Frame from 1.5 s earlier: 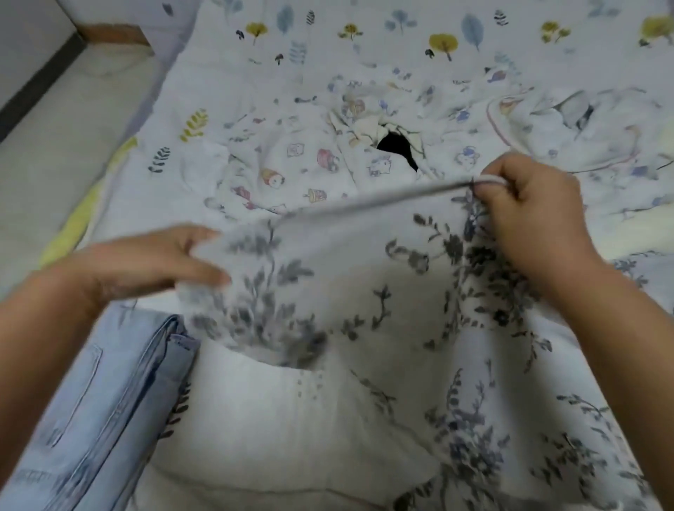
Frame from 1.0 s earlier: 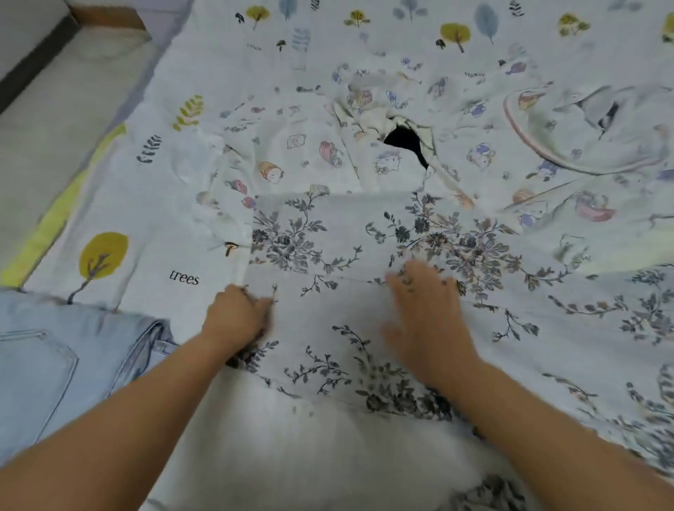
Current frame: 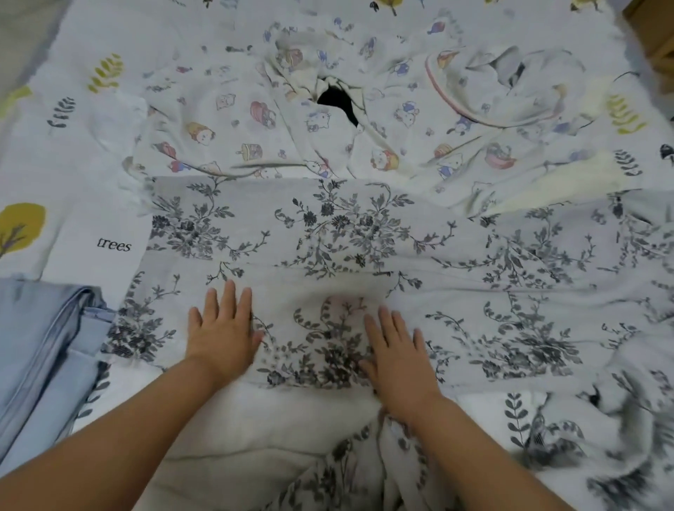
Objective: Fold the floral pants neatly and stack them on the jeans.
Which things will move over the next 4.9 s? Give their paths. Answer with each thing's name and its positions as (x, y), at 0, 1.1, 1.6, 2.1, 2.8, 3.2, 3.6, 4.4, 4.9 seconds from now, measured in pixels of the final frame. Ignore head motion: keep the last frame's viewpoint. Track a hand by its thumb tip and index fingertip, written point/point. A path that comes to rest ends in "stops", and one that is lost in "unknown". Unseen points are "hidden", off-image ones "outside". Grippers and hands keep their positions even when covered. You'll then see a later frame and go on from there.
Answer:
grey floral pants: (442, 311) (555, 395) (494, 379) (425, 357) (389, 373) (403, 361) (393, 355) (493, 345) (638, 304)
left hand: (262, 326)/(244, 287) (444, 504)/(461, 453) (269, 394)/(238, 387) (229, 421)/(215, 442) (268, 458)/(250, 392) (334, 422)/(335, 396) (470, 449)/(466, 433) (614, 476)/(586, 433) (640, 242)/(649, 260)
right hand: (360, 349)/(370, 305) outside (504, 306)/(502, 316) (433, 371)/(457, 322) (383, 468)/(403, 397) (427, 467)/(418, 422) (592, 472)/(569, 420) outside outside

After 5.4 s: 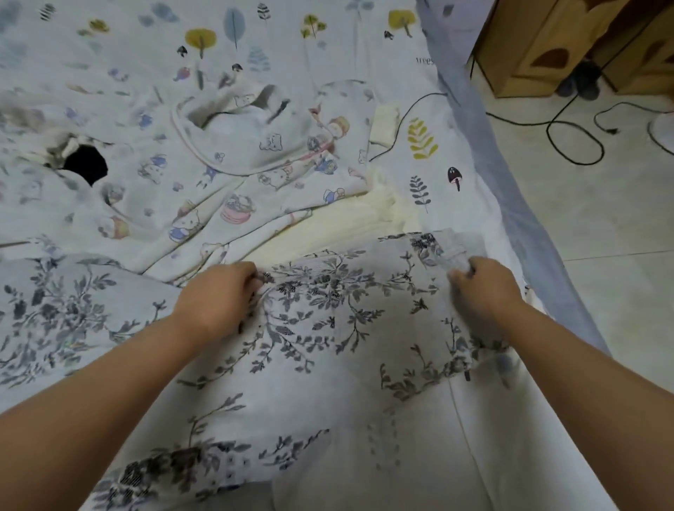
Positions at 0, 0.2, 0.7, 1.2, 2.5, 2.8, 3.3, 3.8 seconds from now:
grey floral pants: (226, 363) (232, 362) (248, 358) (306, 383) (290, 389) (231, 395) (134, 396) (74, 385)
left hand: (255, 271)/(251, 286) (266, 262)/(261, 263) (275, 261)/(255, 277) (352, 298)/(348, 281) (262, 369)/(272, 352) (157, 418)/(139, 392) outside outside
right hand: (453, 268)/(465, 283) (470, 267)/(480, 277) (499, 265)/(513, 284) (581, 347)/(602, 382) (464, 357)/(464, 330) (342, 403)/(333, 358) (151, 392)/(145, 362) (168, 263)/(167, 250)

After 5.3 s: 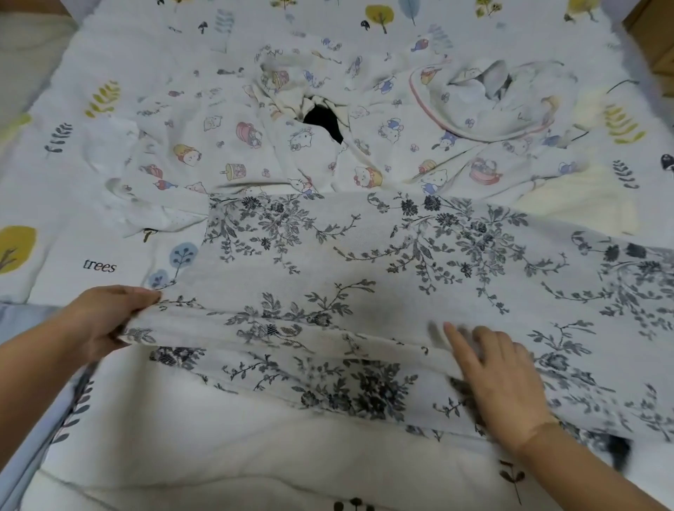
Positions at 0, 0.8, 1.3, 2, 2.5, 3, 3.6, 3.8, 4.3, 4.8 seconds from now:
grey floral pants: (421, 311) (409, 332) (407, 339) (441, 334) (437, 340) (426, 349) (433, 346) (474, 345) (521, 354) (552, 354)
left hand: (159, 298)/(161, 298) (131, 359)/(112, 377) unknown
right hand: (482, 400)/(460, 332) (449, 385)/(457, 331) (433, 367)/(476, 332) (508, 382)/(543, 346) (514, 376)/(550, 346) (433, 418)/(437, 384) (420, 385)/(422, 345) (448, 374)/(438, 342) (443, 347)/(446, 341) (538, 347)/(552, 335)

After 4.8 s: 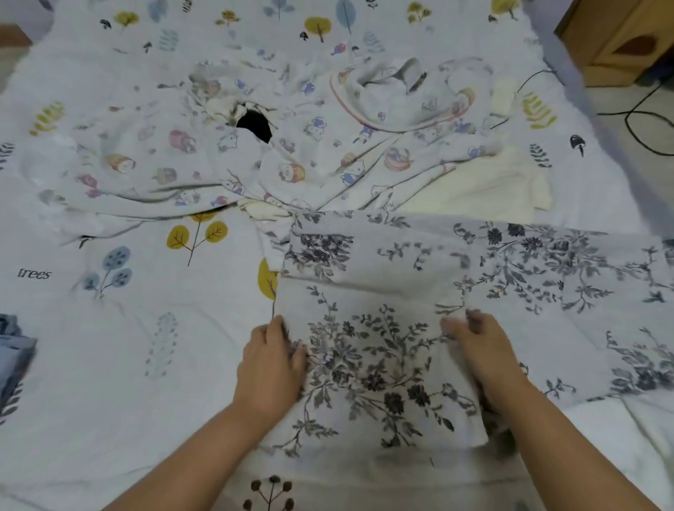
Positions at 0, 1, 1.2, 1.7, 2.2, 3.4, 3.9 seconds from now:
grey floral pants: (453, 321) (437, 304) (439, 305) (453, 306) (467, 307) (525, 313) (413, 320)
left hand: (298, 340)/(282, 313) (295, 175)/(294, 186) (307, 193)/(289, 193) (316, 191)/(300, 152) (435, 298)/(422, 254) (482, 306)/(461, 283) (385, 299)/(358, 288)
right hand: (444, 317)/(464, 307) (327, 401)/(335, 385) (333, 379)/(339, 367) (471, 322)/(497, 316) (429, 359)/(458, 318) (649, 289)/outside (392, 388)/(375, 352)

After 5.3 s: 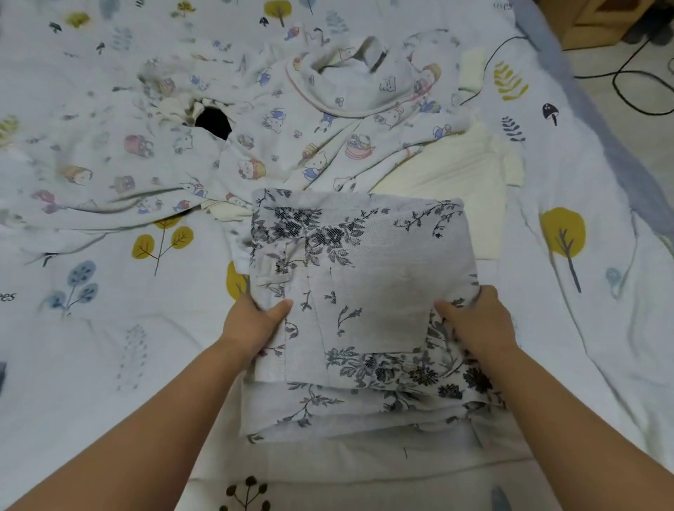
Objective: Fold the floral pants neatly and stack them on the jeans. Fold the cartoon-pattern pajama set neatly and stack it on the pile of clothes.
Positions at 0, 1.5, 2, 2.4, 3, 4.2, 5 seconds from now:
grey floral pants: (363, 311) hidden hidden hidden outside hidden hidden
cartoon-pattern pajama top: (342, 114) (342, 114) (342, 114) (342, 114) (342, 114) (342, 114) (348, 136)
left hand: (289, 298)/(268, 293) outside outside outside outside outside (223, 173)/(233, 154)
right hand: (436, 299)/(463, 297) outside outside outside outside outside (340, 163)/(341, 125)

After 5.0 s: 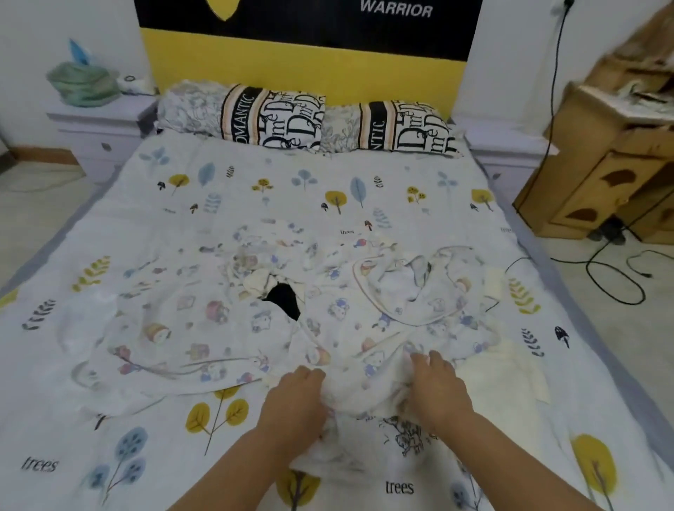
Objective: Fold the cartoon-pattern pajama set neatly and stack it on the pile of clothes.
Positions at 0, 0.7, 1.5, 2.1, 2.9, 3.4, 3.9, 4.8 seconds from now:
cartoon-pattern pajama top: (390, 316) (395, 321) (357, 334) (344, 320) (277, 339) (319, 378) (338, 405) (361, 416)
left hand: (318, 390)/(324, 366) (369, 383)/(360, 355) (427, 226)/(446, 216) unknown
right hand: (412, 388)/(411, 349) (403, 356)/(405, 339) (470, 267)/(503, 190) unknown

